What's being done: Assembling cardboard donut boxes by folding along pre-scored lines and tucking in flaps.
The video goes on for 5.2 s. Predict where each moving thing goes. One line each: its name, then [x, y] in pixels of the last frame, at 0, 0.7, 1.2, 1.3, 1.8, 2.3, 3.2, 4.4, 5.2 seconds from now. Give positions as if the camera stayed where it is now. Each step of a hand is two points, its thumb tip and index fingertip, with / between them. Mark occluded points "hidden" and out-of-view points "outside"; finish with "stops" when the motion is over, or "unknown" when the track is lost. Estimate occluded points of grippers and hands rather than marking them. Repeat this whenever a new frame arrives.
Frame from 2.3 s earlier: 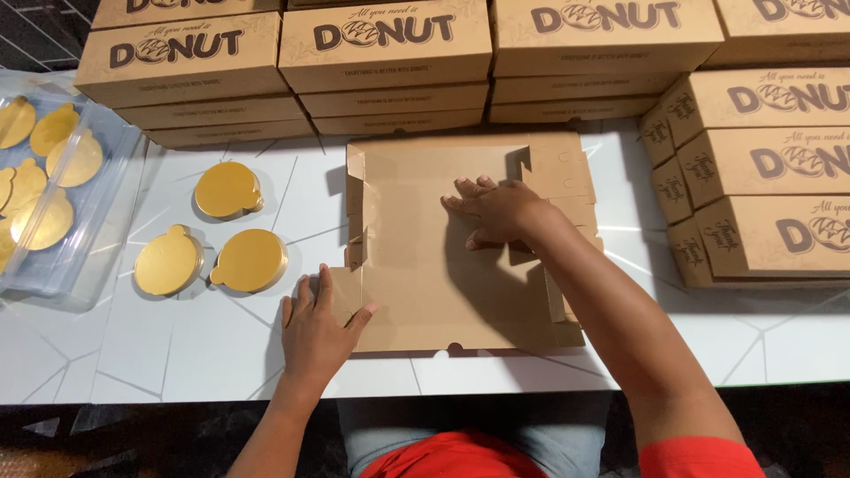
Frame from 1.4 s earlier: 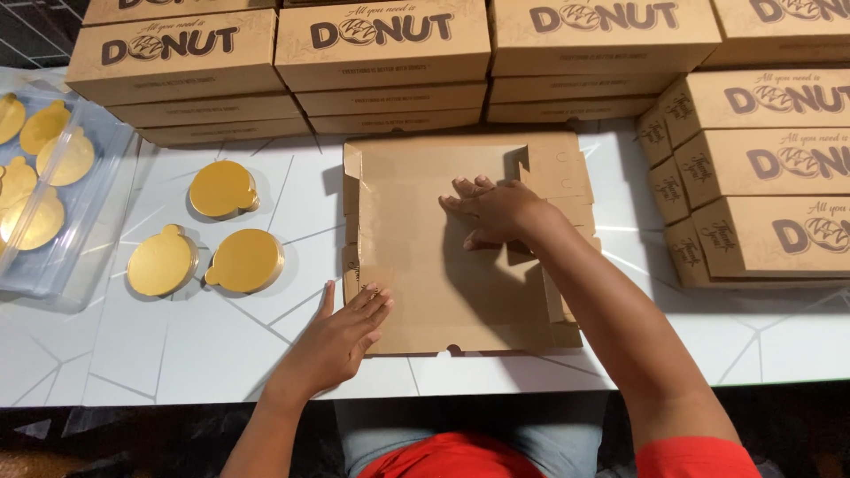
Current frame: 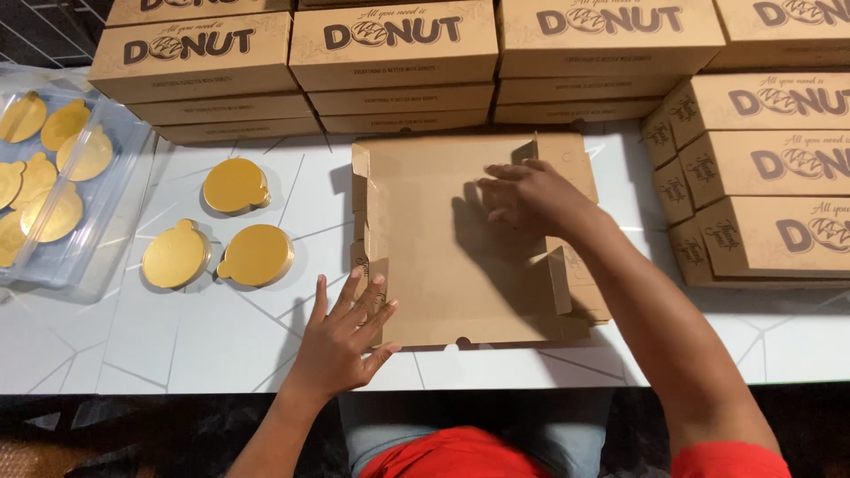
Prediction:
brown cardboard donut box: [458, 243] [455, 241] [429, 268] [426, 270] [434, 279] [418, 256] [457, 215] [451, 210] [451, 212]
left hand: [400, 345]/[396, 301] [370, 322]/[333, 283] [336, 273]/[271, 244] [329, 278]/[265, 251] [361, 309]/[324, 293] [379, 169]/[382, 139] [388, 294]/[380, 264] [331, 288]/[336, 239] [363, 289]/[345, 250]
right hand: [496, 218]/[481, 185] [573, 235]/[531, 216] [519, 315]/[532, 299] [522, 287]/[533, 277] [534, 227]/[525, 208] [592, 206]/[526, 186] [550, 191]/[545, 184] [573, 270]/[558, 258] [566, 279]/[564, 253]

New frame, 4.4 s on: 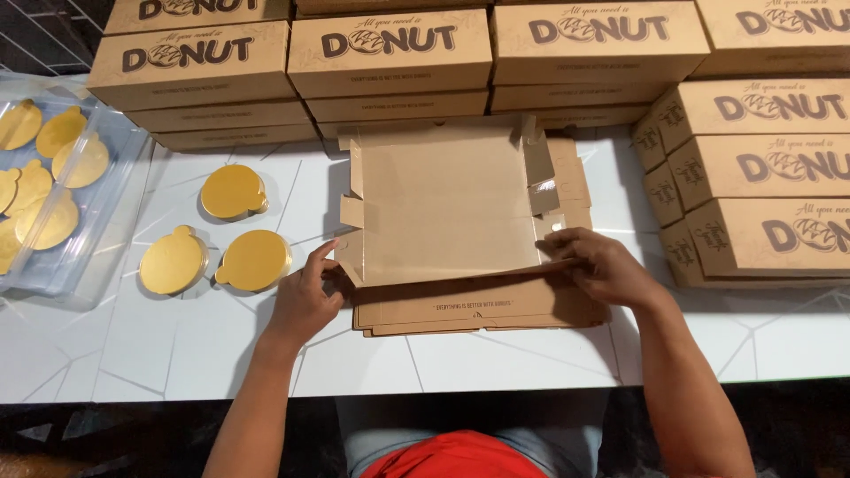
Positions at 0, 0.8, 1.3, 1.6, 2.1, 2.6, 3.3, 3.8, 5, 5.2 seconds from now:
left hand: [330, 291]/[335, 242] [362, 292]/[344, 253] [376, 284]/[357, 288] [376, 282]/[356, 274] [368, 277]/[346, 240] [368, 277]/[349, 235] [375, 273]/[360, 260] [372, 276]/[362, 267] [352, 259]/[341, 243] [355, 257]/[342, 244]
right hand: [569, 270]/[554, 259] [562, 280]/[560, 254] [541, 275]/[531, 242] [535, 274]/[531, 245] [534, 274]/[528, 251] [536, 273]/[534, 260] [460, 263]/[448, 255] [377, 258]/[369, 257] stops

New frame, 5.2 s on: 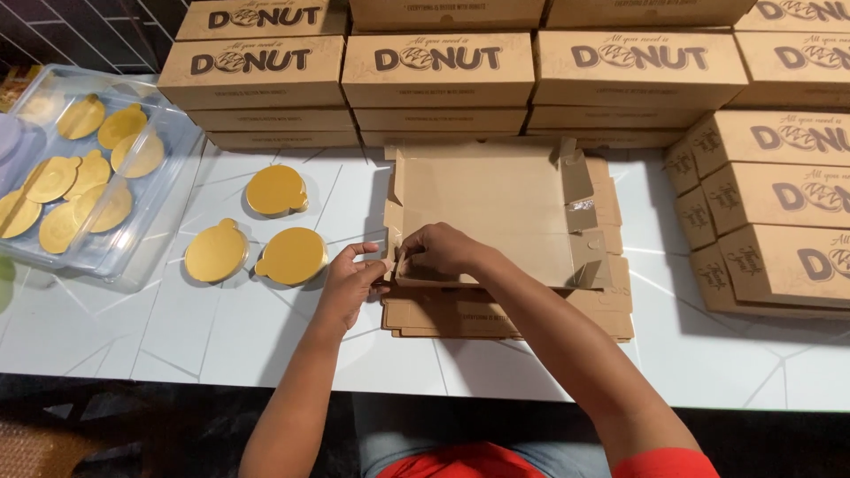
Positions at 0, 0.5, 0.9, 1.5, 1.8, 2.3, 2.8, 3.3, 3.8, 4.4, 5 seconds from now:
left hand: [390, 263]/[377, 249] [392, 266]/[384, 253] [397, 268]/[387, 251] [396, 263]/[378, 230] [439, 294]/[431, 273] [428, 287]/[422, 286] [427, 291]/[422, 290] [401, 189]/[382, 186] [397, 181]/[388, 180] [399, 199]/[387, 180] [395, 210]/[394, 193]
right hand: [411, 260]/[399, 264] [408, 261]/[398, 262] [406, 258]/[399, 256] [498, 252]/[489, 243] [498, 298]/[496, 281] [498, 288]/[499, 281] [506, 280]/[509, 275] [452, 263]/[455, 254] [435, 268]/[438, 265] [431, 270]/[398, 248] [423, 272]/[421, 258]

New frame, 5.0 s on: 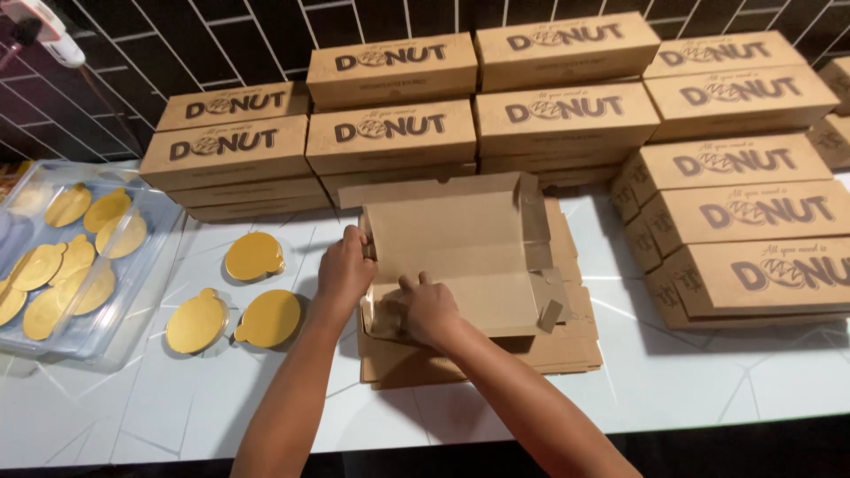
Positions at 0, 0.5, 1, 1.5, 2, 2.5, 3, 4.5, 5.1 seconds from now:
brown cardboard donut box: [452, 260] [461, 271] [462, 293] [466, 285] [463, 291] [466, 294] [465, 292] [459, 292] [457, 276]
left hand: [365, 263]/[363, 248] [370, 286]/[366, 267] [370, 296]/[376, 272] [381, 286]/[377, 277] [368, 287]/[367, 277] [369, 286]/[357, 273] [366, 284]/[355, 271] [366, 289]/[361, 276] [352, 285]/[352, 293]
right hand: [399, 320]/[397, 306] [410, 318]/[415, 309] [390, 304]/[411, 305] [394, 299]/[409, 301] [404, 288]/[404, 281] [402, 303]/[398, 282] [398, 290]/[404, 299] [379, 306]/[398, 310] [400, 319]/[399, 310]

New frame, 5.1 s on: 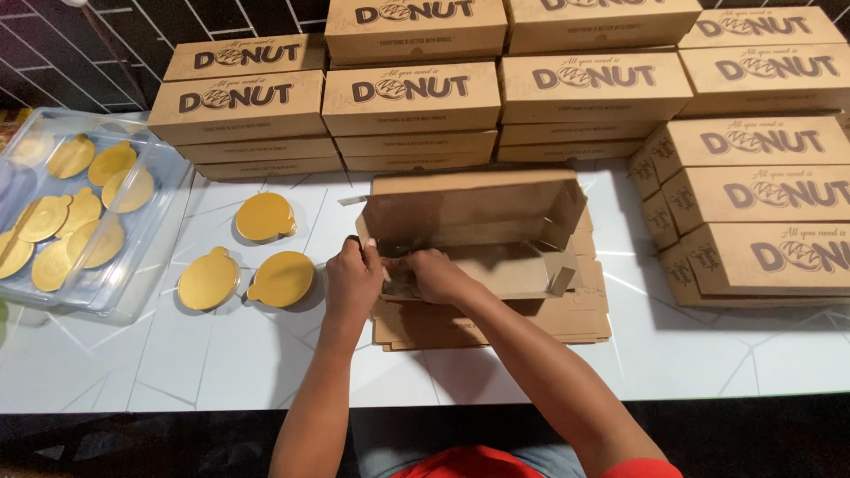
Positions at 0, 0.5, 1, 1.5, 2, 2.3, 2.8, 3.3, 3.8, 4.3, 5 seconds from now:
brown cardboard donut box: [470, 247] [470, 253] [474, 263] [469, 263] [444, 249] [445, 270] [442, 261] stops
left hand: [365, 251]/[365, 259] [375, 256]/[367, 246] [383, 257]/[355, 246] [408, 300]/[411, 296] [435, 305]/[436, 292] [447, 315]/[440, 299] [494, 299]/[488, 282] [517, 293]/[498, 291] [524, 291]/[498, 307] [529, 283]/[508, 288] [530, 269]/[533, 259]
right hand: [410, 287]/[409, 278] [413, 284]/[417, 285] [507, 301]/[509, 302] [482, 296]/[493, 291] [519, 297]/[511, 292] [533, 299]/[533, 266] [539, 294]/[540, 256] [549, 286]/[550, 266] [555, 270]/[545, 259] [544, 274]/[550, 246] [543, 273]/[552, 249]

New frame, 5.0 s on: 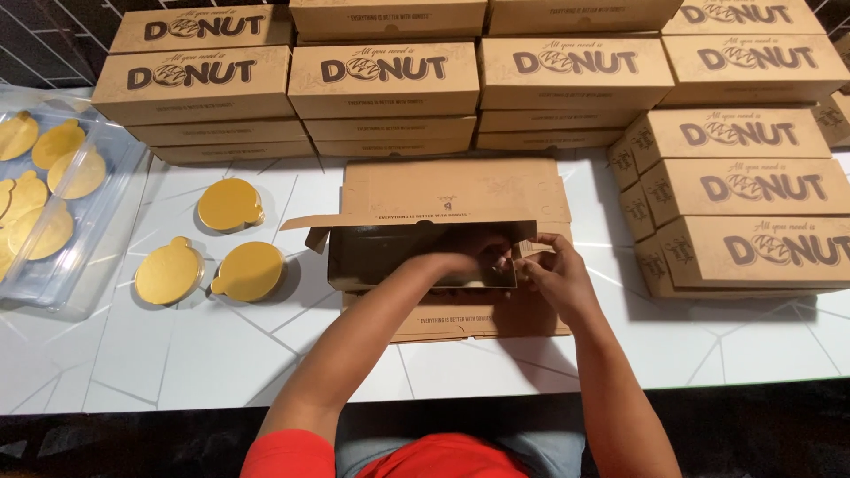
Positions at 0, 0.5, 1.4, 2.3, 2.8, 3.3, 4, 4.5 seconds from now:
brown cardboard donut box: [424, 254] [425, 256] [427, 257] [429, 256] [446, 251] stops
left hand: [507, 260]/[510, 249] [498, 254]/[506, 248] [499, 267]/[500, 266] [496, 296]/[494, 295] [439, 292]/[442, 288] [376, 285]/[365, 283] [364, 297]/[358, 300] [364, 294]/[347, 297]
right hand: [520, 265]/[529, 240] [524, 264]/[532, 241] [528, 266]/[532, 249] [514, 247]/[517, 241] [530, 268]/[537, 244] [530, 282]/[527, 257] [536, 286]/[533, 277] [526, 288]/[526, 268]

